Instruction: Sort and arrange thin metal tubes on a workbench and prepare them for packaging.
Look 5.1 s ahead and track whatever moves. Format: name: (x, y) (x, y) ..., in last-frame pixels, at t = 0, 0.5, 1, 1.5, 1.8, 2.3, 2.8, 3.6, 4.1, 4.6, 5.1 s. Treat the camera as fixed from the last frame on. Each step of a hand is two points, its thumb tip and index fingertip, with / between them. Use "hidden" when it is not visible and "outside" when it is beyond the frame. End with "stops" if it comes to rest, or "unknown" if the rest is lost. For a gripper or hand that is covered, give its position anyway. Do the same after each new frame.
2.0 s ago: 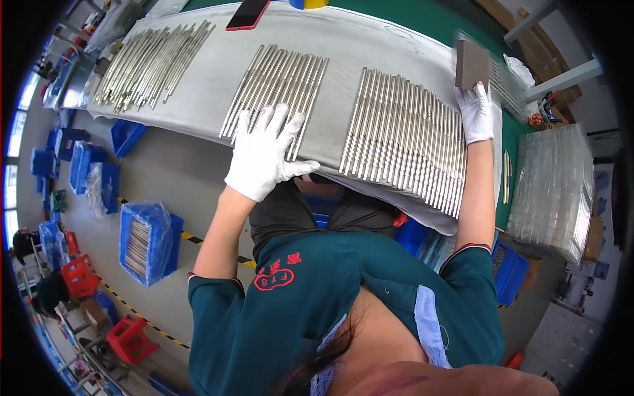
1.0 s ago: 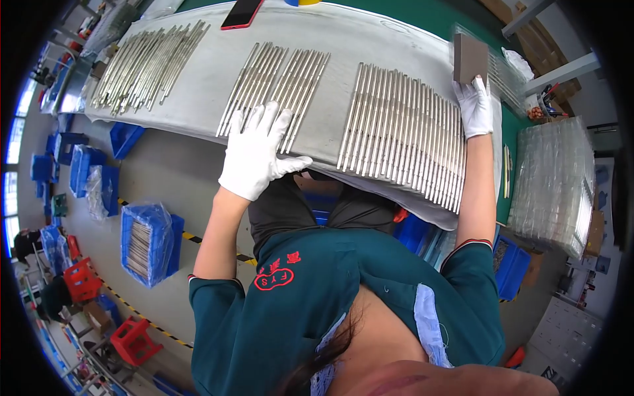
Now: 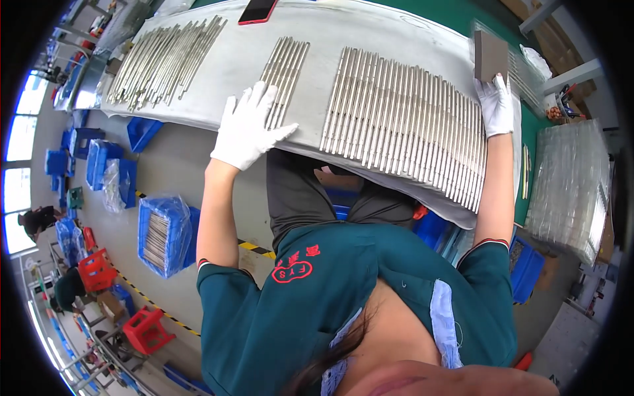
gray sanding block: (491, 56) (491, 56) (501, 62) (506, 63) (510, 66) (519, 70) (521, 72) (514, 70) (509, 72) (502, 80) hidden
row of thin metal tubes: (384, 109) (390, 115) (387, 118) (385, 119) (388, 120) (383, 115) (387, 117) (395, 121) (394, 120) (394, 120) (398, 121)
left hand: (292, 127)/(270, 88) (311, 81)/(298, 71) (307, 56)/(310, 45) (324, 53)/(331, 42) (365, 59)/(366, 36) (324, 55)/(317, 36) (363, 62)/(357, 38) (392, 72)/(385, 41) (388, 74)/(391, 44) (357, 57)/(356, 27) (427, 89)/(432, 61)
right hand: (495, 74)/(493, 66) (492, 72)/(499, 63) (498, 75)/(514, 68) (503, 79)/(518, 74) (508, 82)/(523, 79) (515, 85)/(530, 84) (514, 84)/(530, 85) (510, 82)/(524, 81) (507, 81)/(524, 79) (507, 78)/(523, 78) (504, 76)/(519, 75)

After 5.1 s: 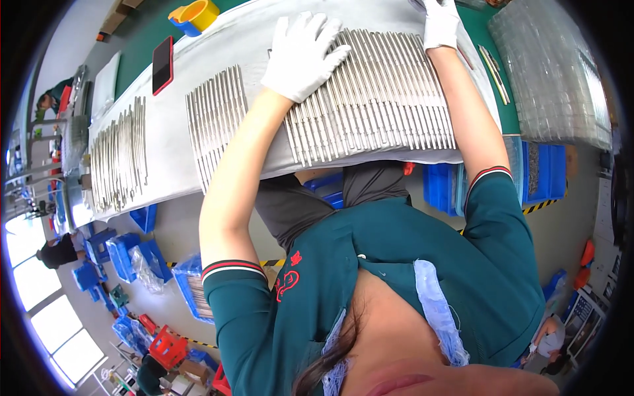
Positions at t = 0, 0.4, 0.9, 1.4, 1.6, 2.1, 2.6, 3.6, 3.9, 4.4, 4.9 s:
row of thin metal tubes: (335, 96) (337, 99) (329, 101) (342, 102) (340, 99) (316, 105) (326, 103) (329, 97) (311, 103) stops
left hand: (344, 49)/(333, 19) (297, 62)/(287, 34) (339, 56)/(329, 27) (377, 48)/(371, 21) (384, 47)/(380, 23) (326, 59)/(321, 32) (360, 55)/(367, 40) (408, 107)/(396, 65) (439, 149)/(434, 98) (401, 176)/(393, 117) (432, 182)/(440, 128)

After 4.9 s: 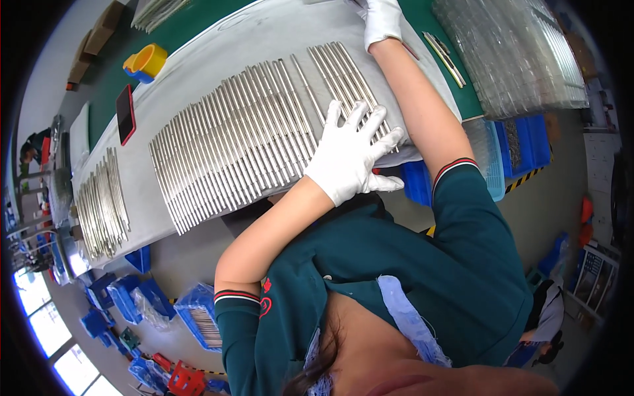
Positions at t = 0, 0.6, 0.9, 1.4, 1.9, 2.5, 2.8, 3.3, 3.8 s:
row of thin metal tubes: (258, 129) (255, 131) (247, 136) (252, 136) (255, 134) (249, 138) (249, 137) (257, 132) (258, 131)
left hand: (396, 185)/(395, 128) (368, 199)/(363, 139) (394, 200)/(397, 139) (349, 185)/(332, 126) (358, 186)/(345, 128) (365, 185)/(355, 129) (335, 192)/(309, 133) (338, 186)/(311, 129) (334, 186)/(306, 132)

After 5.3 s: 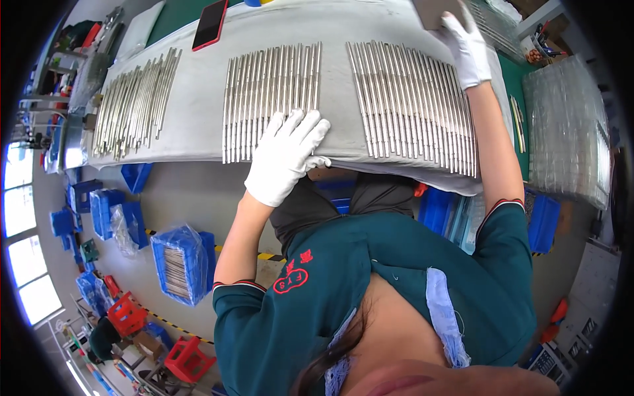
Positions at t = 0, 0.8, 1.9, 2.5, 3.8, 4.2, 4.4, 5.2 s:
gray sanding block: (436, 13) (293, 38) (328, 76) (490, 28) (473, 35) (474, 32) stops
row of thin metal tubes: (352, 102) (346, 108) (335, 105) (348, 102) (369, 103) stops
left hand: (323, 164)/(323, 124) (332, 169)/(325, 144) (358, 165)/(335, 157) (345, 166)/(339, 134) (366, 171)/(352, 119) (281, 136)/(253, 101) (313, 146)/(289, 104) (288, 123)/(298, 107)
right hand: (444, 16)/(447, 1) (310, 48)/(307, 15) (360, 86)/(340, 56) (489, 42)/(508, 34) (473, 47)/(490, 33) (477, 44)/(494, 31) (474, 43)/(493, 30) (474, 40)/(493, 27)

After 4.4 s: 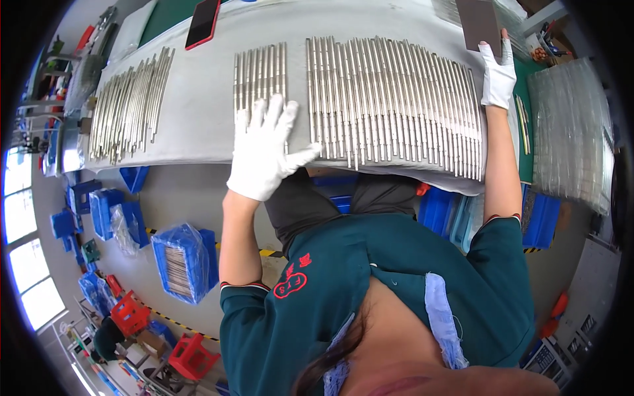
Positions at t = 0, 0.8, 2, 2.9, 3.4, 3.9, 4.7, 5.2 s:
gray sanding block: (479, 24) (480, 27) (406, 28) (432, 69) (417, 88) (408, 91) (407, 92) (420, 97)
left hand: (313, 147)/(287, 103) (286, 123)/(296, 106) (388, 159)/(406, 130) (400, 176)/(408, 151) (411, 182)/(407, 159) stops
right hand: (479, 40)/(499, 27) (480, 38)/(499, 24) (422, 45)/(425, 5) (443, 93)/(443, 51) (436, 104)/(415, 66) (430, 108)/(412, 70) (430, 110)/(413, 74) (442, 118)/(428, 80)

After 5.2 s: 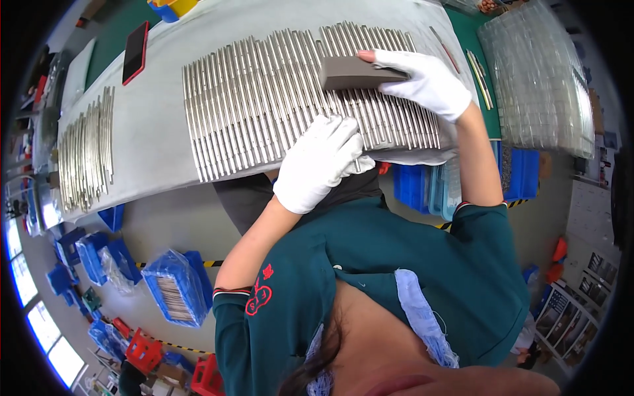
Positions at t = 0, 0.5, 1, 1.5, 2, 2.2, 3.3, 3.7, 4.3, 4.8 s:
gray sanding block: (359, 73) (495, 31) (466, 23) outside (358, 6) (400, 50) (418, 59) outside (253, 1) (227, 12)
left hand: (368, 162)/(355, 143) (366, 170)/(359, 133) (356, 160)/(353, 130) (388, 150)/(391, 113) (388, 153)/(394, 123) (393, 162)/(392, 130) (390, 157)/(391, 133) (394, 166)/(393, 126) (366, 166)/(366, 126) (313, 167)/(290, 111)
right hand: (387, 90)/(364, 54) (489, 46)/(515, 31) (474, 34)/(473, 20) outside (388, 17)/outside (417, 64)/(406, 26) (436, 69)/(427, 31) outside outside (245, 1)/(230, 5)

